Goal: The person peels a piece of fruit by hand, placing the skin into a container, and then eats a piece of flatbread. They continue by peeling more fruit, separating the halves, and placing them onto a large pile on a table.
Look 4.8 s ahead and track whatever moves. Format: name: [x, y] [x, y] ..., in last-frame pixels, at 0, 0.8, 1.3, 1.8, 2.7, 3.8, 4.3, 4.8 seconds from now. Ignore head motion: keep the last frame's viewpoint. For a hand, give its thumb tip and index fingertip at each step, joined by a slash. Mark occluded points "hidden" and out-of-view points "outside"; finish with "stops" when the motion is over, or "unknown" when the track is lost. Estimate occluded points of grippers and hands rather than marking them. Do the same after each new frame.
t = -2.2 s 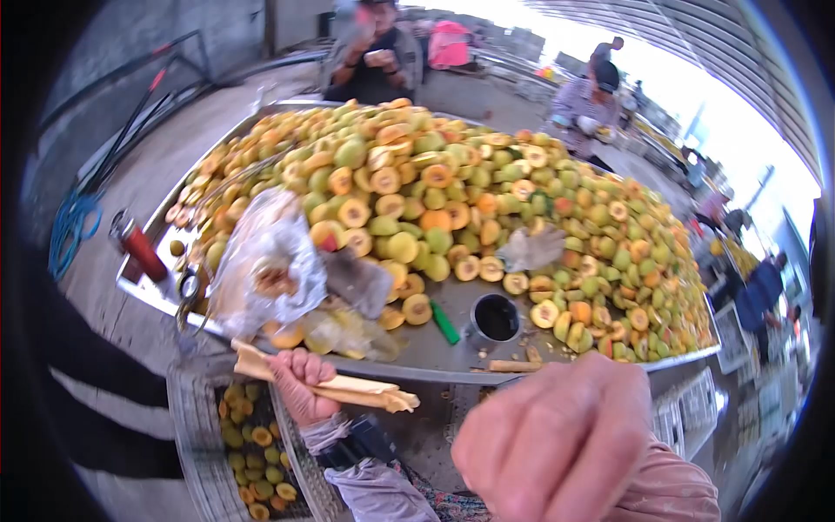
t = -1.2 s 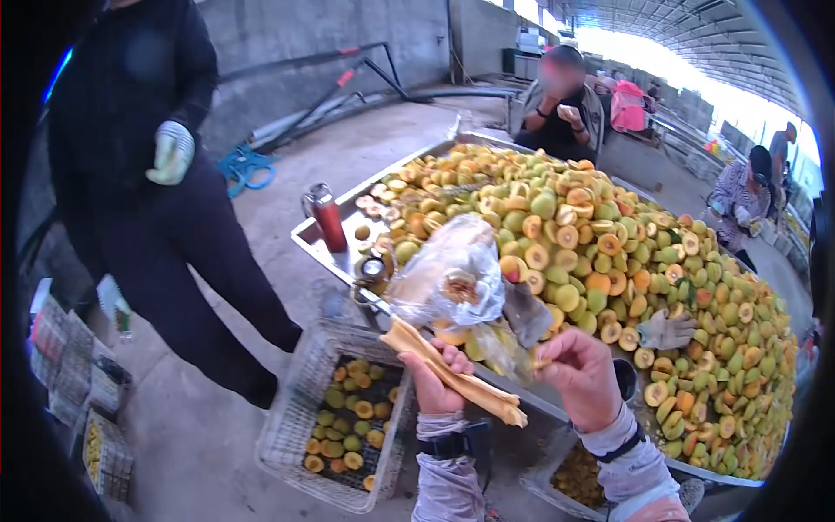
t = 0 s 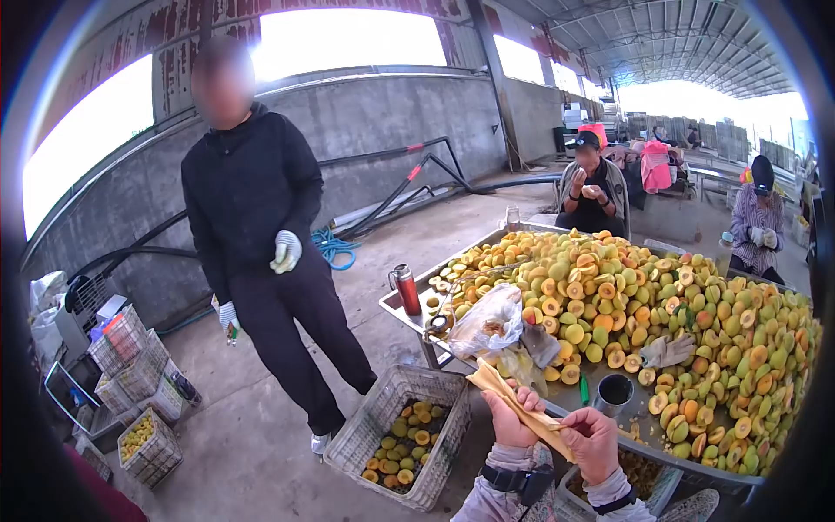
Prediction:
rolled flatbread: [524, 412] [600, 441] [636, 431] [625, 429] [683, 453] [644, 423] [626, 426] [604, 436]
small yellow-green food piece: [558, 425] [638, 453] [674, 449] hidden hidden [691, 480] stops
left hand: [478, 390]/[511, 383] [546, 405]/[574, 408] [593, 414]/[624, 400] [619, 429]/[621, 425] [693, 500]/[692, 473] [691, 489]/[669, 467] [672, 490]/[649, 470] [623, 518]/[608, 494]
right hand: [560, 430]/[566, 425] [643, 458]/[645, 449] [680, 448]/[677, 444] [697, 440]/[697, 436] [691, 484]/[694, 480] stops

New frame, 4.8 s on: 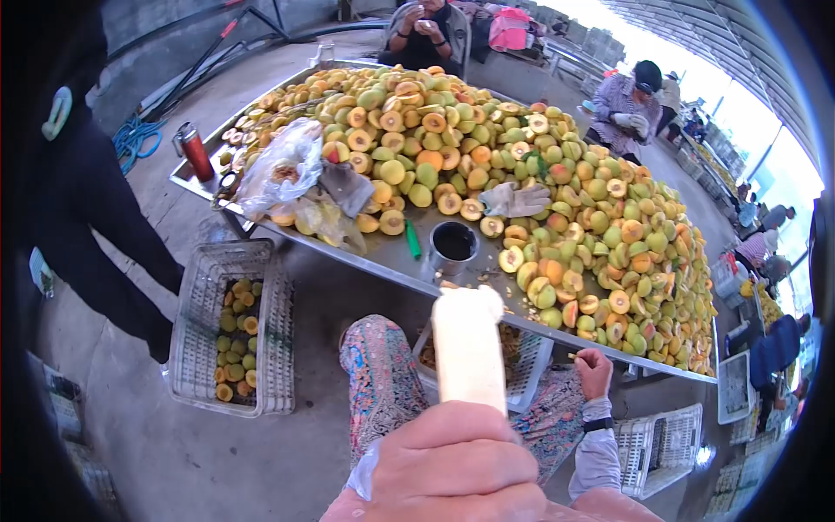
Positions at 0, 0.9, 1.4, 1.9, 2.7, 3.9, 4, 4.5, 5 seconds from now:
rolled flatbread: [472, 385] [465, 402] [411, 399] [492, 400] [549, 416] [539, 407] [540, 408] [528, 405] [517, 393]
left hand: outside [573, 519]/[533, 485] [370, 345]/[405, 386] [477, 347]/[479, 385] [535, 356]/[532, 396] [517, 340]/[514, 378] [523, 340]/[520, 380] [504, 334]/[505, 372] [491, 325]/[492, 362]

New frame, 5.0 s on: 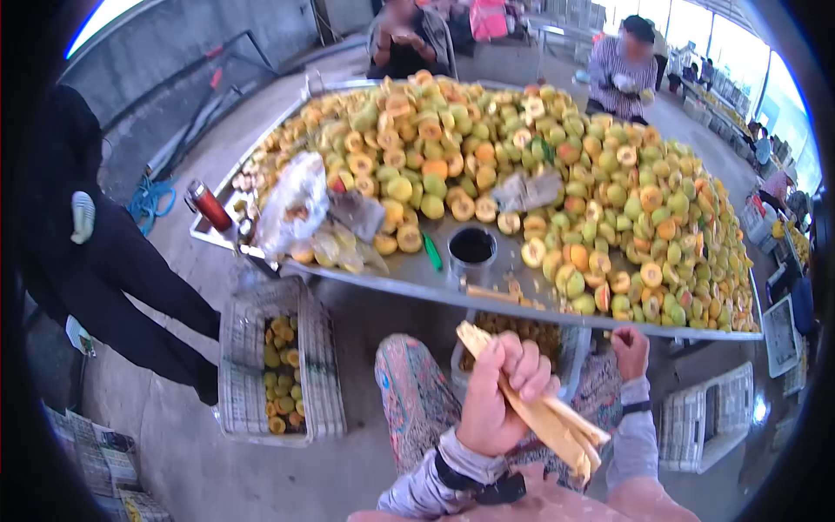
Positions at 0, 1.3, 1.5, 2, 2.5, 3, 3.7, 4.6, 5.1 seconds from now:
rolled flatbread: [532, 401] [499, 375] [493, 372] [505, 370] [519, 354] [489, 352] [482, 367] [504, 356] [543, 345]
small yellow-green food piece: [607, 335] [591, 353] [568, 367] [553, 381] [559, 366] [548, 366] [544, 365] [570, 345] [676, 398]
left hand: [497, 337]/[505, 372] [443, 314]/[459, 345] [446, 316]/[460, 345] [443, 310]/[478, 310] [471, 327]/[524, 322] [449, 337]/[501, 333] [436, 342]/[490, 349] [507, 342]/[512, 329] [549, 339]/[550, 322]
right hand: [614, 335]/[616, 333] [597, 354]/[588, 352] [576, 371]/[568, 368] [564, 384]/[557, 378] [573, 371]/[565, 363] [557, 372]/[557, 361] [551, 374]/[553, 361] [581, 351]/[580, 338] [687, 400]/[677, 380]

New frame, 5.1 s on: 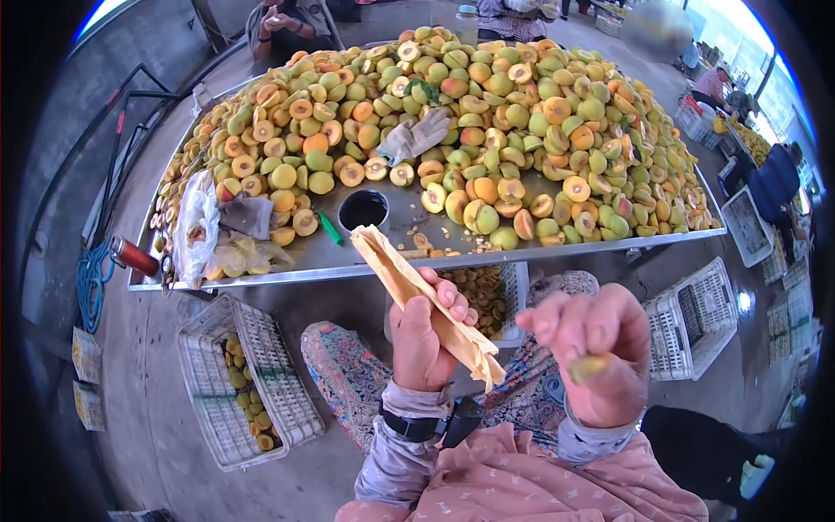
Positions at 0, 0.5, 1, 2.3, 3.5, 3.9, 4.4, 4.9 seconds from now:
rolled flatbread: [428, 307] [468, 305] [505, 305] [539, 295] [517, 302] [518, 306] stops
small yellow-green food piece: [587, 368] [704, 456] [729, 437] [748, 394] [757, 406] hidden hidden hidden
left hand: [433, 297]/[430, 277] [463, 283]/[470, 272] [504, 265]/[503, 291] [492, 245]/[546, 263] [473, 262]/[517, 283] [480, 265]/[518, 277] [492, 266]/[518, 280] [484, 266]/[512, 281]
right hand: [605, 372]/[589, 339] [703, 437]/[684, 444] [728, 424]/[721, 417] [750, 381]/[742, 377] [770, 393]/[746, 405] [742, 433]/[728, 436] [754, 432]/[734, 440] [725, 463]/[708, 469]

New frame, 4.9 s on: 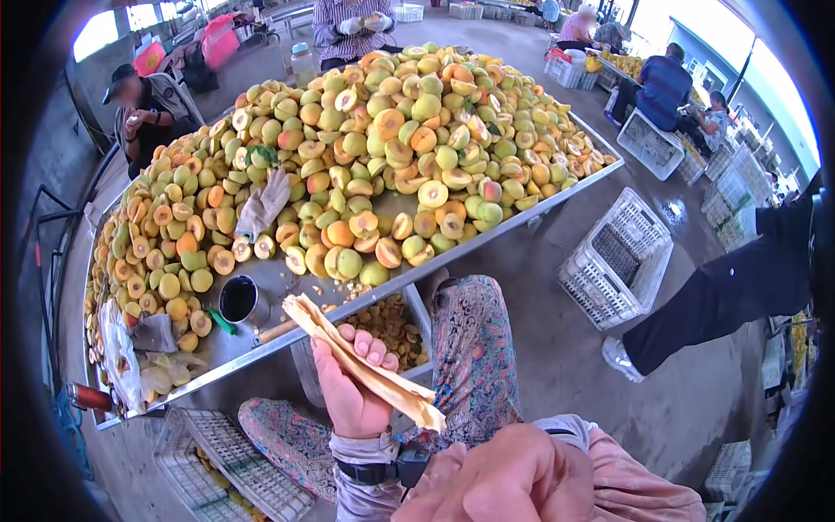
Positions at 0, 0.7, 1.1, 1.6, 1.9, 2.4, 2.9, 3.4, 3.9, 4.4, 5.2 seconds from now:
rolled flatbread: [363, 365] [324, 360] [369, 520] outside outside outside outside outside [282, 492] [253, 419] [318, 398]
small yellow-green food piece: hidden [457, 324] [476, 296] [425, 285] [353, 320] [296, 349] [340, 345] [358, 328] [394, 289] [334, 311] [430, 294]
left hand: [315, 336]/[347, 341] [321, 364]/[325, 338] [435, 515]/[379, 484] outside unknown
right hand: outside [466, 326]/[458, 319] [494, 306]/[476, 290] [446, 288]/[424, 273] [378, 315]/[346, 300] [327, 352]/[301, 326] [377, 344]/[348, 319] [391, 335]/[354, 307] [405, 289]/[400, 276] [341, 309]/[340, 312] [433, 294]/[438, 290]

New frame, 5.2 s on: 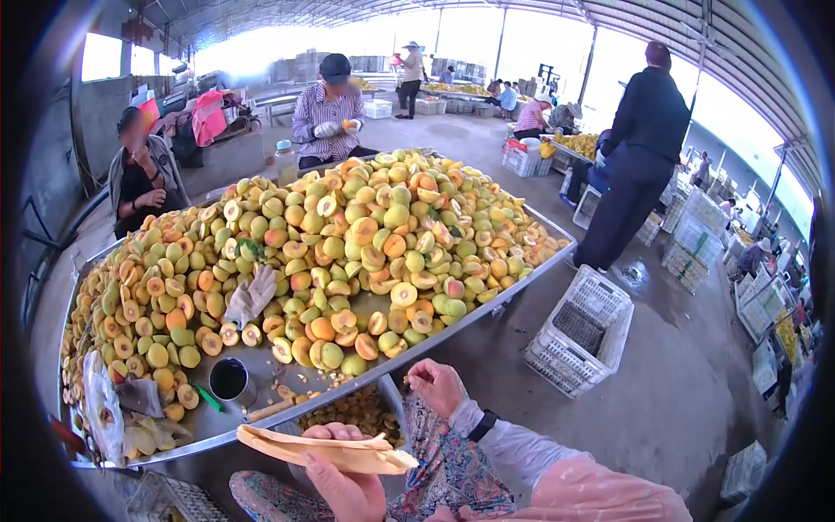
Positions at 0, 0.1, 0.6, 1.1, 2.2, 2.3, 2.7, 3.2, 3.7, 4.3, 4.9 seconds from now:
rolled flatbread: [326, 452] [337, 448] [396, 417] [407, 423] [387, 419] [390, 420] [407, 415] [409, 417] [401, 415] stops
left hand: [310, 448]/[328, 433] [320, 447]/[339, 432] [365, 408]/[399, 406] [376, 407]/[411, 408] [367, 401]/[392, 405] [357, 404]/[394, 406] [389, 393]/[410, 398] [372, 398]/[415, 396] [351, 401]/[409, 393] [345, 404]/[403, 402] [359, 408]/[410, 419]
right hand: [410, 378]/[413, 374] [412, 381]/[416, 377] [424, 383]/[426, 377] [426, 383]/[430, 376] [415, 381]/[419, 375] [415, 382]/[419, 376] [421, 381]/[425, 376] stops

